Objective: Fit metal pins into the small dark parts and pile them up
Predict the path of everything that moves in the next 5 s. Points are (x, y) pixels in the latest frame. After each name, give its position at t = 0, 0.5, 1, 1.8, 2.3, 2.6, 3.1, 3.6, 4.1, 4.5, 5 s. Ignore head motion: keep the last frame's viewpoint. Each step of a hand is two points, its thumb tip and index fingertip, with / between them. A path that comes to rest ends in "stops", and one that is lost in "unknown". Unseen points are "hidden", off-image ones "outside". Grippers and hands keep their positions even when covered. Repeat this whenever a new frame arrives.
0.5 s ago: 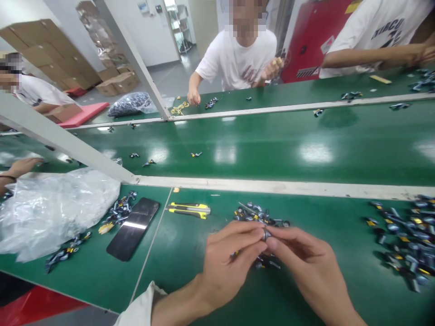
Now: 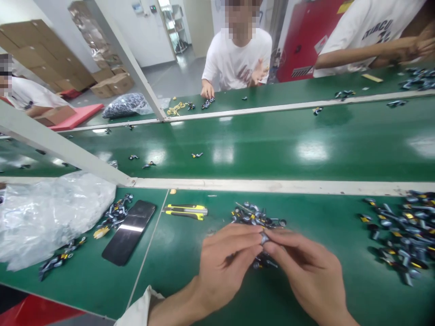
small dark earbud-shaped part: (264, 238) (267, 240) (272, 285) (267, 158) stops
small dark earbud-shaped part: (197, 156) (197, 156) (197, 156) (197, 156) (206, 154) (226, 219) (239, 237) (231, 233) (229, 234) (237, 231) (237, 234)
left hand: (257, 247)/(269, 240) (259, 249)/(267, 245) (290, 320)/(280, 249) (203, 166)/(203, 165) (226, 200)/(233, 200) (235, 212)/(240, 205) (247, 240)/(254, 239) (244, 236)/(252, 232) (249, 234)/(248, 232) (248, 233)/(249, 214) (247, 236)/(257, 231)
right hand: (264, 244)/(263, 238) (260, 242)/(251, 274) (269, 272)/(273, 314) (258, 164)/(258, 161) (212, 161)/(211, 155) (246, 216)/(240, 221) (251, 237)/(248, 236) (251, 232)/(244, 231) (250, 233)/(247, 226) (252, 232)/(248, 227) (254, 232)/(244, 226)

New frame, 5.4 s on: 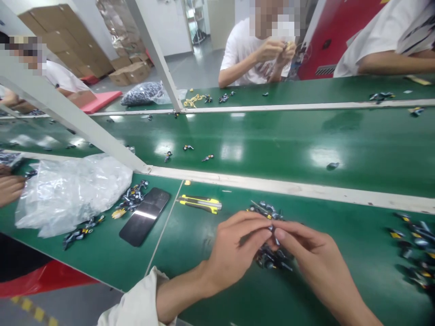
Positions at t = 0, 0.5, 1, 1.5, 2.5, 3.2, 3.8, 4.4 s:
small dark earbud-shaped part: (273, 229) (276, 235) (278, 233) (281, 240) (292, 176) (346, 166) stops
small dark earbud-shaped part: (208, 158) (208, 158) (208, 158) (208, 158) (235, 158) (286, 215) (282, 217) (281, 218)
left hand: (267, 231)/(277, 225) (267, 236)/(278, 228) (269, 240)/(279, 231) (276, 250)/(280, 247) (236, 172)/(241, 168) (269, 212)/(270, 208) (273, 228)/(270, 207) (266, 222)/(273, 220)
right hand: (274, 231)/(267, 224) (272, 233)/(271, 226) (273, 239)/(271, 233) (279, 239)/(278, 247) (287, 176)/(286, 178) (267, 219)/(256, 217) (276, 223)/(268, 218) (274, 226)/(266, 220)

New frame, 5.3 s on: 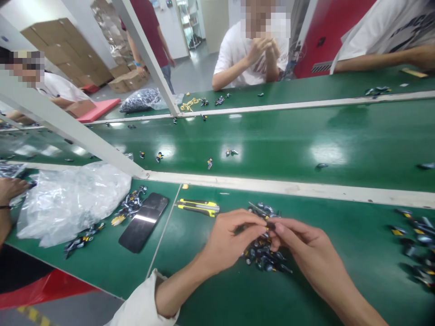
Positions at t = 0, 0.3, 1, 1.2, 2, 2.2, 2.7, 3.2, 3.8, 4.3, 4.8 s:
small dark earbud-shaped part: (270, 224) (270, 226) (271, 228) (272, 225) (269, 226) (269, 227) (270, 226) (273, 230) (267, 230) (274, 232) (273, 234)
left hand: (265, 228)/(270, 226) (266, 228)/(270, 227) (267, 232)/(275, 218) (275, 243)/(282, 228) (264, 230)/(276, 220) (264, 230)/(276, 220) (266, 229)/(276, 220) (267, 235)/(276, 224) (263, 234)/(272, 226) (271, 240)/(282, 228) (272, 243)/(278, 233)
right hand: (274, 226)/(265, 222) (271, 227)/(262, 222) (273, 226)/(267, 224) (275, 222)/(268, 220) (273, 230)/(263, 219) (273, 232)/(263, 221) (271, 229)/(266, 222) (273, 233)/(271, 228) (267, 236)/(268, 233) (276, 235)/(276, 229) (279, 239)/(276, 236)

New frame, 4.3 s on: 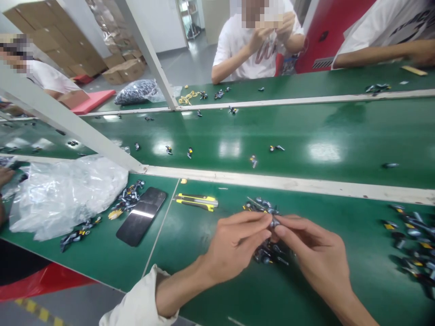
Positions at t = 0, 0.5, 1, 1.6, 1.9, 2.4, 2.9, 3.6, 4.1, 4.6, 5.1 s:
small dark earbud-shaped part: (274, 224) (271, 227) (275, 229) (285, 243) (288, 281) (307, 221) (318, 159) (372, 164) stops
small dark part with yellow tab: (277, 148) (277, 148) (277, 148) (277, 148) (277, 148) (277, 148) (314, 146) hidden hidden hidden hidden
small dark part with yellow tab: (254, 161) (254, 161) (254, 161) (254, 161) (254, 161) (254, 161) (254, 161) (280, 168) hidden (308, 221) (283, 233)
small dark part with yellow tab: (190, 153) (190, 153) (190, 153) (190, 153) (190, 153) (190, 153) (190, 153) (220, 151) hidden hidden hidden
small dark part with yellow tab: (169, 149) (169, 149) (169, 149) (169, 149) (169, 149) (169, 149) (169, 149) (169, 149) (201, 148) hidden hidden
left hand: (269, 233)/(280, 221) (270, 235)/(276, 225) (271, 237)/(279, 230) (284, 251)/(285, 247) (306, 319)/(295, 243) (262, 216)/(270, 212) (259, 216)/(268, 219) (235, 151)/(231, 144) (213, 145)/(210, 141) (271, 209)/(263, 208) (266, 213)/(262, 213)
right hand: (273, 228)/(274, 222) (277, 232)/(274, 229) (277, 237)/(275, 234) (281, 225)/(296, 269) (283, 260)/(299, 307) (289, 197)/(288, 216) (305, 146)/(308, 140) (275, 167)/(275, 162) (271, 211)/(264, 211) (283, 201)/(275, 202) (262, 219)/(249, 216)

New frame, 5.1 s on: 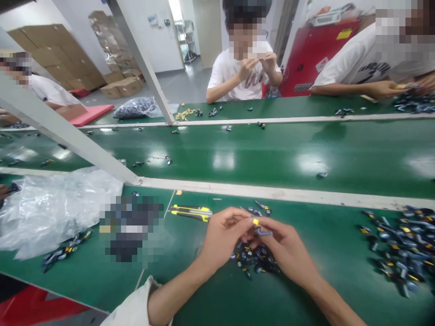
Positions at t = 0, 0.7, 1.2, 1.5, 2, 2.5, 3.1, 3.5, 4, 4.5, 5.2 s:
small dark part with yellow tab: (260, 228) (250, 221) (250, 225) (254, 225) (256, 226) (261, 225) (262, 227) (258, 223) (259, 224) (260, 224) (263, 223)
left hand: (256, 221)/(253, 221) (257, 226)/(254, 220) (253, 225)/(257, 222) (258, 232)/(262, 228) (265, 234)/(262, 232) (262, 237)/(269, 221) (256, 233)/(267, 224) (256, 233)/(266, 225) (257, 235)/(267, 227) (257, 234)/(267, 226) (255, 224)/(262, 227)
right hand: (253, 227)/(241, 225) (263, 226)/(249, 217) (263, 230)/(255, 226) (262, 231)/(256, 226) (260, 231)/(251, 224) (264, 229)/(258, 223) (261, 230)/(251, 224) (261, 230)/(253, 223) (263, 230)/(254, 225) (256, 228)/(253, 225) (265, 225)/(259, 222)

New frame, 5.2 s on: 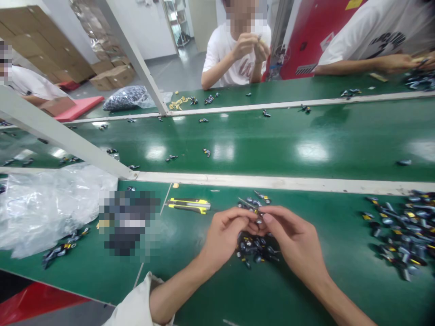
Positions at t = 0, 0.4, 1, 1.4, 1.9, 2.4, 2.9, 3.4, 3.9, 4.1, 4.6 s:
left hand: (253, 215)/(261, 218) (260, 219)/(256, 224) (236, 211)/(243, 201) (228, 230)/(235, 232) (251, 208)/(259, 208) (259, 218)/(256, 217) (251, 206)/(256, 212) (262, 219)/(262, 211) (262, 222)/(263, 215) (260, 223)/(263, 215) (256, 222)/(264, 214)
right hand: (264, 215)/(258, 212) (259, 219)/(256, 218) (262, 213)/(260, 220) (264, 212)/(262, 213) (256, 219)/(249, 222) (259, 217)/(254, 220) (257, 219)/(257, 228) (262, 215)/(259, 223) (264, 221)/(259, 230) (264, 222)/(260, 232) (262, 218)/(260, 221)

